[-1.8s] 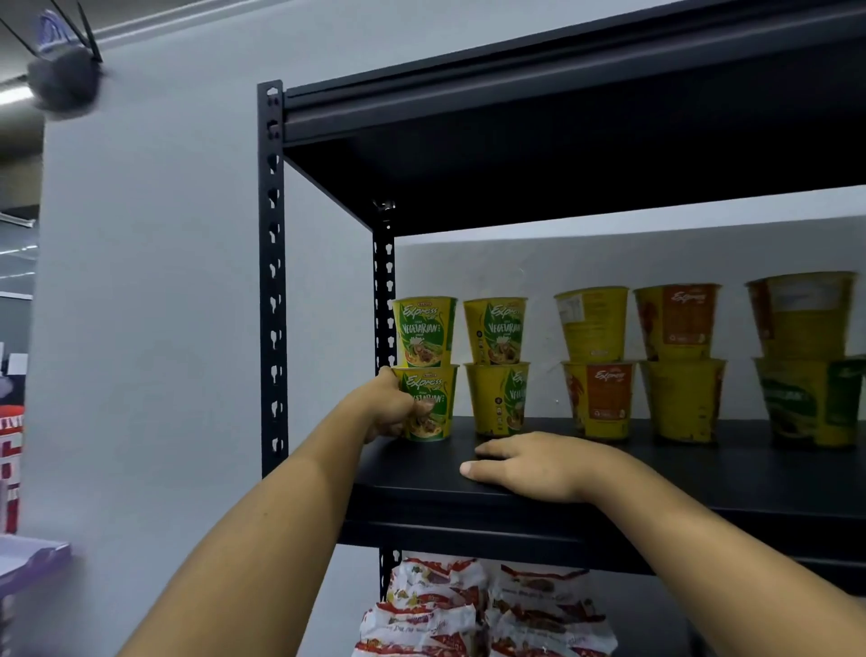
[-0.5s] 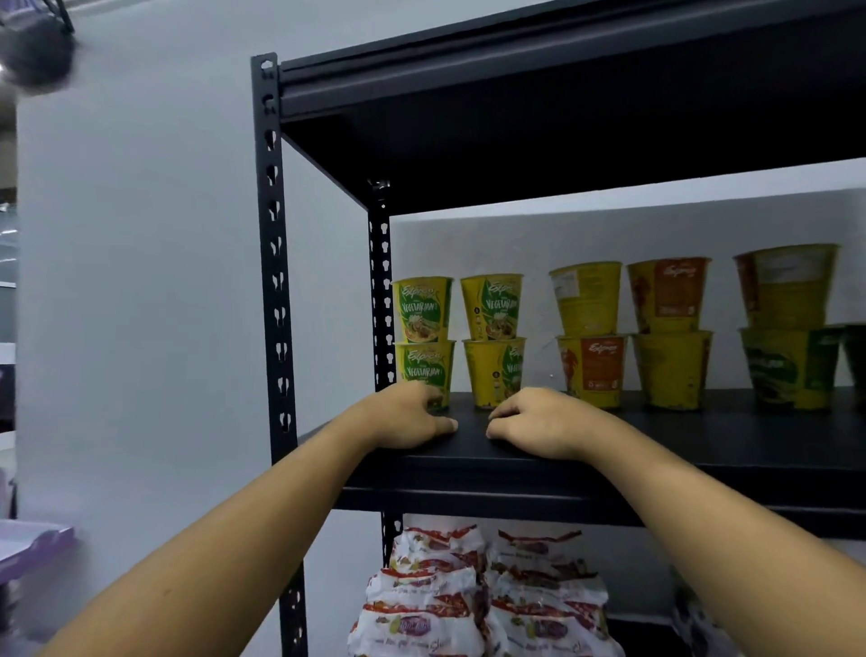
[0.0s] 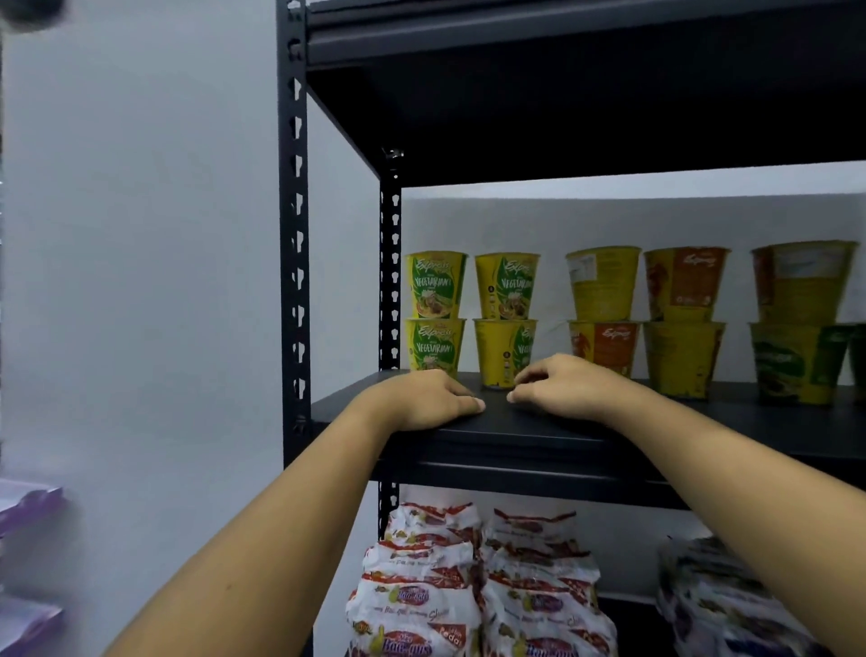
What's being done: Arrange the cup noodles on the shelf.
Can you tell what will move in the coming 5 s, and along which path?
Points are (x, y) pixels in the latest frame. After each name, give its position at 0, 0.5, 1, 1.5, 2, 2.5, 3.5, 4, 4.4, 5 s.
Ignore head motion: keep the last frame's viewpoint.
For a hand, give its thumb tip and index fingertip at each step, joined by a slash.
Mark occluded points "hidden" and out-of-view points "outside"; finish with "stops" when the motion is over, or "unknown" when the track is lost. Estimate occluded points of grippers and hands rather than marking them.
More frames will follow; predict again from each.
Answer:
yellow-green vegetarian noodle cup: (505, 352) (503, 353) (504, 354) (514, 359) (523, 369) stops
yellow-green vegetarian noodle cup: (506, 286) (504, 286) (508, 285) (517, 281) (525, 273) stops
left hand: (486, 395)/(482, 400) (484, 398)/(479, 404) (484, 395)/(478, 400) (483, 396)/(476, 402) (472, 396)/(464, 403) (462, 362)/(463, 352) (476, 399)/(477, 403) (473, 396)/(474, 389) (478, 328)/(468, 318) (515, 298)/(512, 284)
right hand: (506, 393)/(510, 389) (478, 350)/(513, 346) (475, 347)/(524, 332) (494, 372)/(528, 356) (500, 383)/(531, 346) (517, 407)/(528, 360) (516, 408)/(533, 353) (512, 405)/(530, 348) stops

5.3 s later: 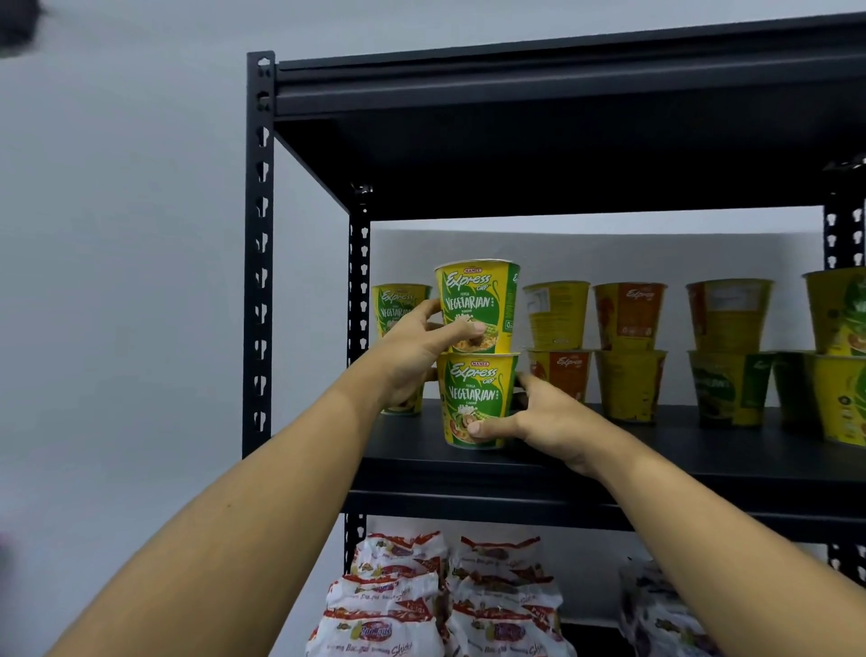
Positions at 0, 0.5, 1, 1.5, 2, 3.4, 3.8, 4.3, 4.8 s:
yellow-green vegetarian noodle cup: (476, 400) (477, 400) (477, 400) (475, 399) (473, 400) (474, 394) (464, 384) stops
yellow-green vegetarian noodle cup: (476, 306) (474, 307) (476, 307) (475, 307) (476, 307) (474, 310) (464, 314) stops
left hand: (484, 330)/(470, 308) (487, 326)/(457, 303) (486, 321)/(465, 304) (467, 409)/(453, 375) (464, 427)/(462, 405) (474, 433)/(451, 437) stops
right hand: (465, 430)/(483, 379) (466, 428)/(483, 376) (464, 427)/(481, 378) (464, 424)/(482, 378) (488, 354)/(511, 341) (459, 407)/(482, 379) (451, 396)/(470, 381) (450, 391)/(479, 373) (448, 398)/(474, 395)

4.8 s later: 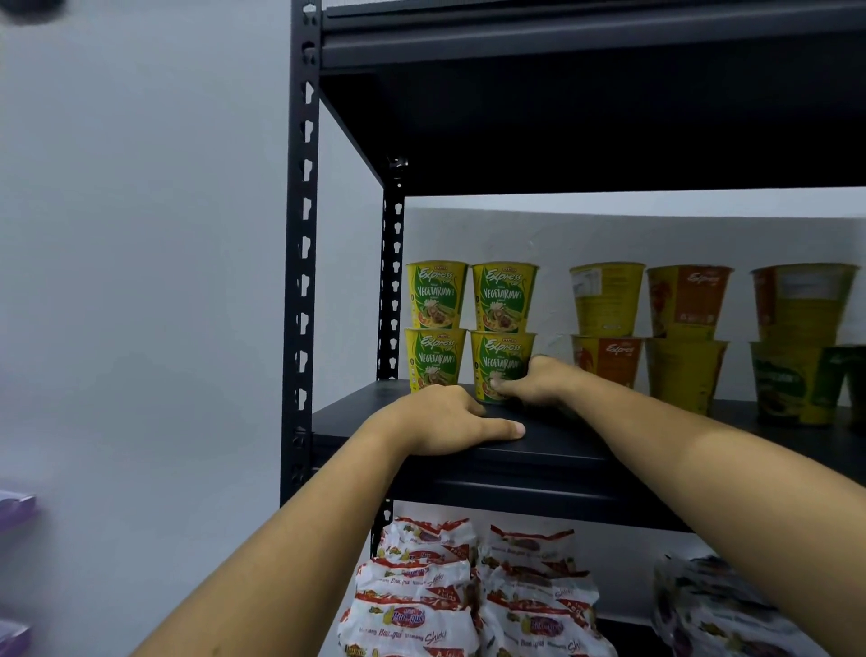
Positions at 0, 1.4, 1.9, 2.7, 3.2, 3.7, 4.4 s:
yellow-orange Ayam noodle cup: (608, 362) (608, 362) (620, 372) (654, 390) stops
yellow-orange Ayam noodle cup: (606, 299) (606, 299) (611, 298) (640, 287) (647, 284) stops
left hand: (525, 420)/(490, 426) (642, 398)/(618, 391) (654, 355)/(599, 338) (669, 367)/(626, 332) (647, 415)/(621, 360) (659, 418)/(635, 369) (659, 416)/(632, 371)
right hand: (489, 383)/(514, 381) (692, 425)/(677, 417) (687, 426)/(670, 417) (694, 427)/(678, 401) (684, 405)/(672, 369) (689, 393)/(682, 364) (689, 286)/(677, 278)

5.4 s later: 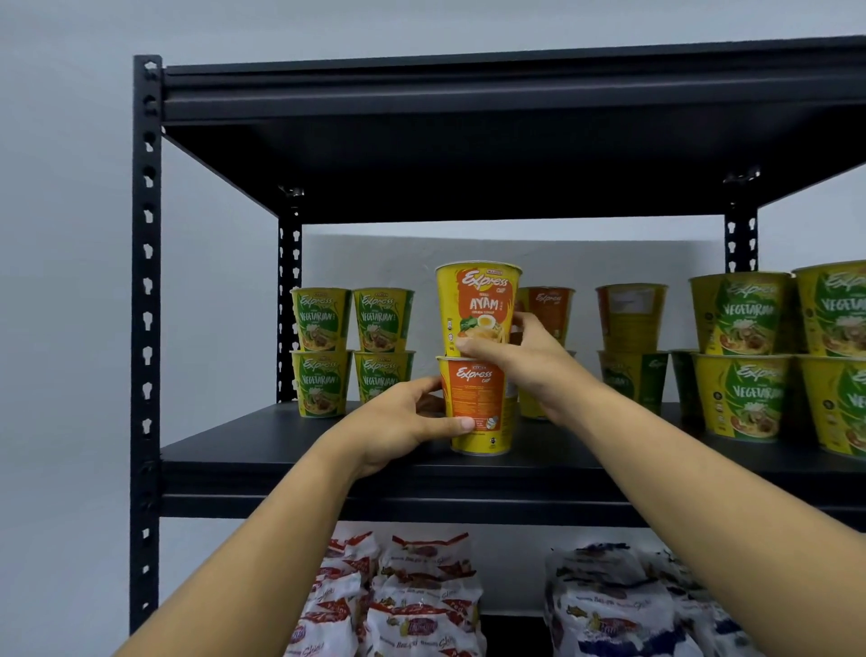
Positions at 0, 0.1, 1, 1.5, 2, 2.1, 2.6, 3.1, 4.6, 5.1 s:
left hand: (474, 422)/(469, 386) (474, 422)/(468, 386) (491, 421)/(469, 369) (489, 421)/(459, 363) (494, 427)/(468, 370) (498, 426)/(468, 369) (491, 431)/(467, 370) (493, 431)/(462, 368) (492, 431)/(465, 366) (486, 428)/(469, 376)
right hand: (460, 337)/(493, 312) (461, 335)/(492, 314) (471, 338)/(497, 311) (469, 337)/(495, 311) (469, 339)/(492, 315) (468, 339)/(490, 315) (468, 339)/(490, 314) (464, 341)/(497, 313) (459, 337)/(500, 314) (469, 398)/(490, 365)

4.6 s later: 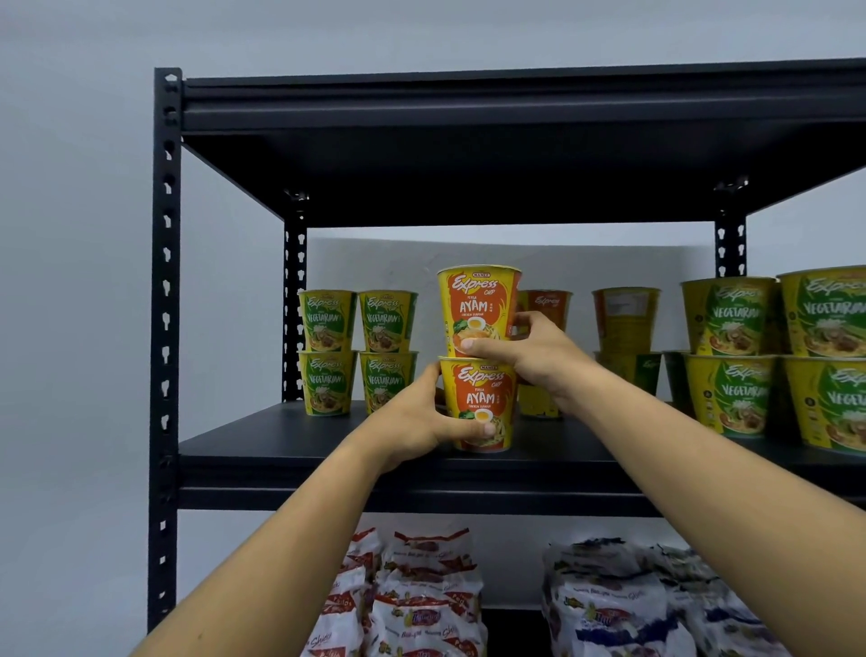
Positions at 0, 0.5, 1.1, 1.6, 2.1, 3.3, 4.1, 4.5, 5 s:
yellow-orange Ayam noodle cup: (479, 404) (479, 404) (482, 403) (482, 400) (473, 392) (474, 392) (474, 392) (468, 387) (467, 384)
left hand: (496, 426)/(469, 365) (490, 423)/(472, 374) (491, 422)/(472, 378) (470, 434)/(445, 398) (463, 428)/(451, 427) (485, 404)/(461, 375) (461, 426)/(438, 404) (462, 426)/(444, 423) (462, 424)/(443, 420)
right hand: (464, 337)/(502, 315) (475, 394)/(493, 364) (479, 402)/(495, 370) (477, 397)/(495, 369) (467, 394)/(487, 370) (462, 323)/(493, 318) (466, 400)/(488, 379) (458, 394)/(482, 379) (460, 387)/(488, 385)

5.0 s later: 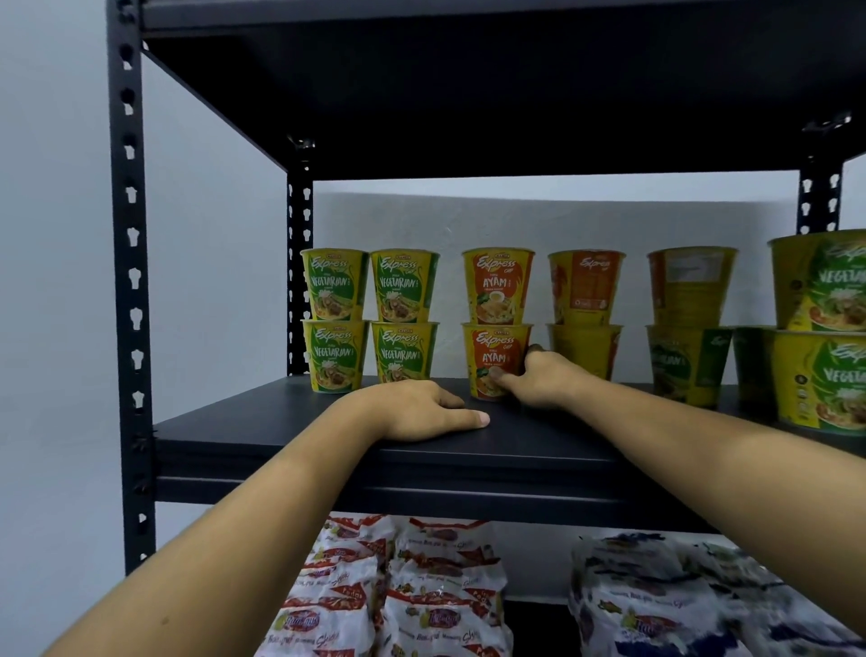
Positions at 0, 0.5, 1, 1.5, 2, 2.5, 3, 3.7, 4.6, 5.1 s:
yellow-orange Ayam noodle cup: (587, 350) (587, 350) (587, 350) (623, 358) (624, 362) (675, 378) (656, 382) (649, 384) (638, 382) (636, 383)
yellow-orange Ayam noodle cup: (586, 286) (586, 286) (586, 286) (594, 286) (591, 287) (621, 276) (609, 275) stops
left hand: (492, 409)/(468, 402) (489, 410)/(472, 408) (559, 401)/(541, 381) (617, 334)/(577, 321) (617, 344)/(574, 326) (633, 352)/(608, 318) (612, 401)/(591, 366) (629, 419)/(579, 359) stops
right hand: (488, 364)/(520, 362) (536, 410)/(542, 410) (648, 422)/(623, 413) (648, 423)/(624, 408) (654, 422)/(636, 410) (659, 420)/(652, 389) (638, 417)/(623, 374) (635, 424)/(624, 389) (621, 271)/(630, 266) (594, 280)/(619, 261)

